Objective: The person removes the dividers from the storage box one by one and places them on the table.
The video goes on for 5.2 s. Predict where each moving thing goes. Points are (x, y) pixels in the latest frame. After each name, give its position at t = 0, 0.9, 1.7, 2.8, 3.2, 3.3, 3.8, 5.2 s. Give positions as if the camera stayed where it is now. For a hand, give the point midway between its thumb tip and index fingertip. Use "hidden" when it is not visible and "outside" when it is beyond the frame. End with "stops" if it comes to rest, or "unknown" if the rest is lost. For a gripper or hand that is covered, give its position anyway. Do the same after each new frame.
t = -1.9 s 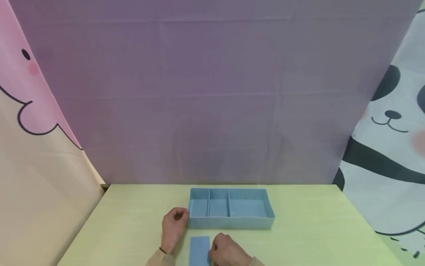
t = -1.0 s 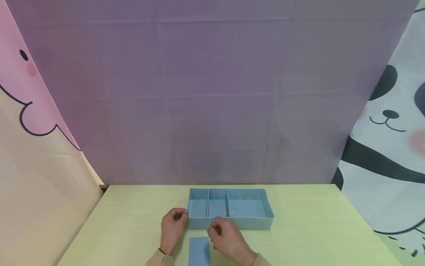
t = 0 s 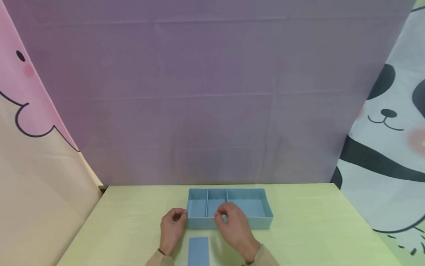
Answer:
right hand: (217, 213) (225, 207) (228, 206) (228, 206) (229, 206) (228, 205) (230, 205) (231, 201)

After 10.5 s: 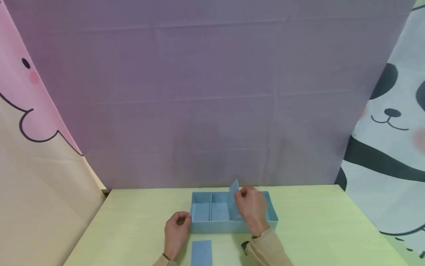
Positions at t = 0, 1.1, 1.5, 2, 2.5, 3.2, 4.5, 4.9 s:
blue plastic divider: (234, 199) (228, 209) (226, 213) (226, 224) (226, 238) (227, 248) (230, 251) (231, 252)
right hand: (240, 195) (234, 204) (233, 208) (233, 218) (234, 230) (235, 247) (244, 255) (245, 259)

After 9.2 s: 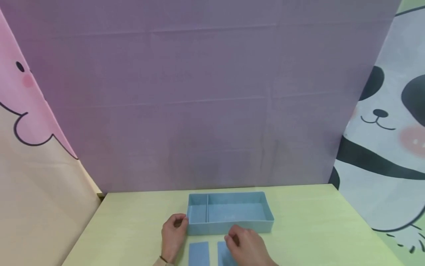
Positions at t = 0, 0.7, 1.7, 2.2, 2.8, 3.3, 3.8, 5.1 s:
right hand: (228, 239) (227, 232) (222, 226) (220, 224) (215, 217) (212, 212) (210, 209) (208, 209)

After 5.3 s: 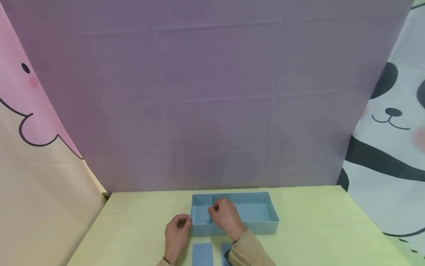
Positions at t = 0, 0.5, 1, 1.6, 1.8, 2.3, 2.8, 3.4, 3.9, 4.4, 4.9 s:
right hand: (211, 209) (210, 210) (214, 212) (214, 212) (214, 211) (215, 208) (214, 206) (216, 203) (216, 202) (219, 207) (223, 210)

